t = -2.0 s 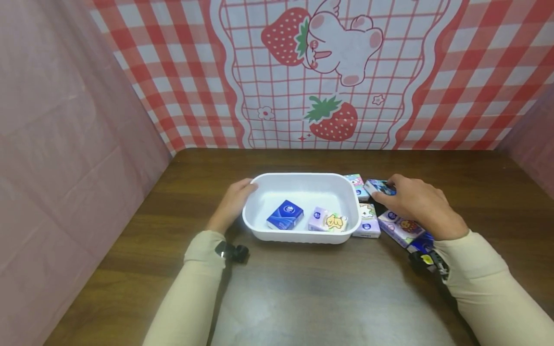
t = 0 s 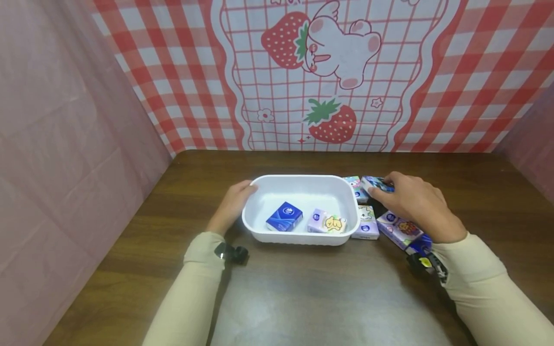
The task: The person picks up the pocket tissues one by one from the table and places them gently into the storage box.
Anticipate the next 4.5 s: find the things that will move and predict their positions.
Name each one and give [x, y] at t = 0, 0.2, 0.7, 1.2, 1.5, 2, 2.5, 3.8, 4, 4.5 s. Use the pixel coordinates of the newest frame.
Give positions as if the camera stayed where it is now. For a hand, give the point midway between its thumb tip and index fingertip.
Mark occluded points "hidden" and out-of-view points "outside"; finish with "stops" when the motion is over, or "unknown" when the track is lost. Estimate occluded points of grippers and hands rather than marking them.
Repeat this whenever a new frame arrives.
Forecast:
blue-green patterned tissue pack: [377, 185] [377, 185] [377, 184] [375, 183] [374, 183] [374, 180] [371, 179] [355, 181] [353, 182] [342, 189]
right hand: [381, 186] [381, 185] [380, 184] [378, 183] [377, 183] [377, 181] [374, 180] [359, 183] [357, 184] [348, 190]

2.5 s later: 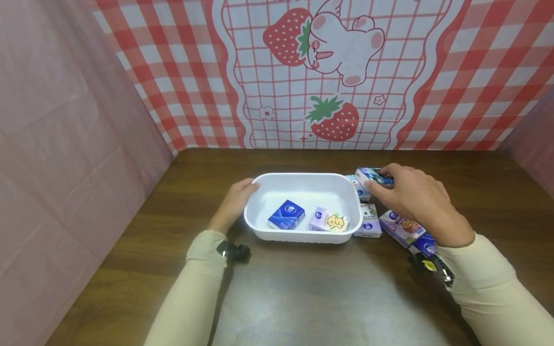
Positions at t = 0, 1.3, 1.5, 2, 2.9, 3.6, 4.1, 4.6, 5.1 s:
blue-green patterned tissue pack: [374, 178] [358, 180] [355, 181] [345, 187] [332, 195] [331, 196] [330, 196] [331, 201] [331, 201]
right hand: [377, 179] [362, 182] [360, 183] [350, 188] [338, 201] [337, 204] [337, 203] [337, 203] [341, 198]

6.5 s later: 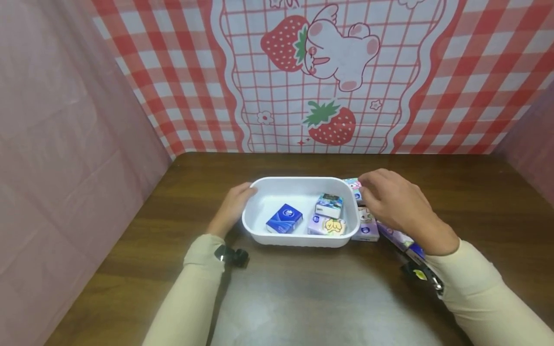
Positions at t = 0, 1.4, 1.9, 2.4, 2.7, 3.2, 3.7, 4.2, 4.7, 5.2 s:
purple cartoon tissue pack: [396, 235] [396, 235] [396, 235] [396, 235] [396, 235] [400, 231] [398, 229] [397, 223] [393, 215] [388, 207]
right hand: [364, 186] [379, 212] [380, 217] [381, 217] [381, 218] [382, 220] [384, 218] [384, 212] [384, 206] [379, 196]

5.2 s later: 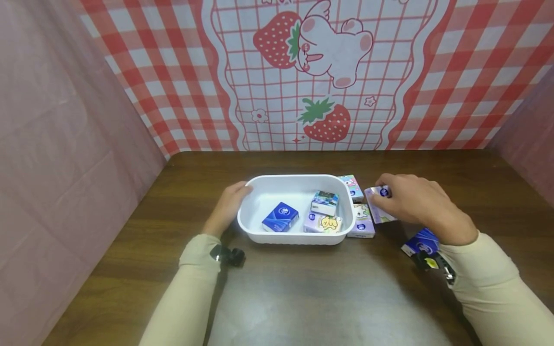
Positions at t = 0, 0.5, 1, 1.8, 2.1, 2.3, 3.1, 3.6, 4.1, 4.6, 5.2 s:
purple cartoon tissue pack: [383, 204] [379, 200] [375, 197] [366, 195] [359, 194] [351, 193] [332, 192] [320, 199] [310, 208] [303, 212] [294, 212]
right hand: [375, 193] [374, 187] [371, 183] [362, 182] [355, 180] [348, 179] [329, 179] [318, 185] [307, 193] [300, 200] [298, 201]

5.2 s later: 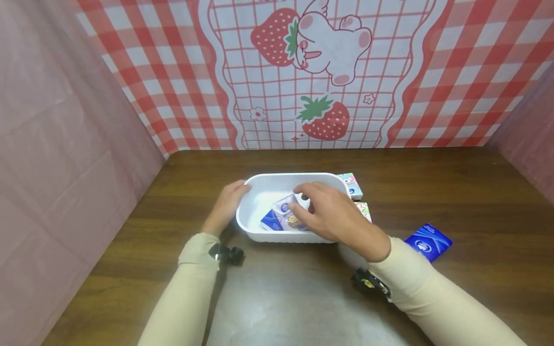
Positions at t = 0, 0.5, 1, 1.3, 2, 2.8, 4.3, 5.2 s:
right hand: [297, 200] [301, 199] [307, 198] [313, 195] [332, 191] [344, 193] [389, 212] [399, 223]

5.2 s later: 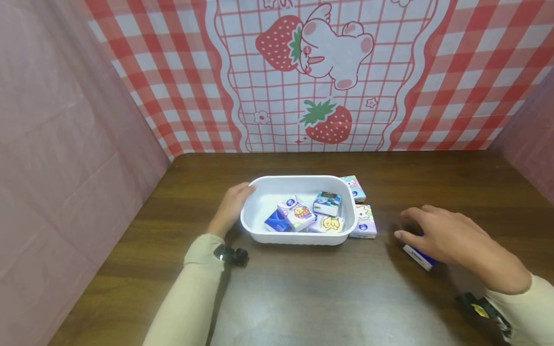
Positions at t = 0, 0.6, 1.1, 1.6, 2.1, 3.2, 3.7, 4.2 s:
dark blue tissue pack: [422, 254] [422, 254] [421, 249] [420, 248] [419, 247] [416, 244] [411, 237] [408, 234]
right hand: [401, 225] [406, 234] [407, 240] [406, 240] [405, 239] [405, 236] [401, 229] [397, 226]

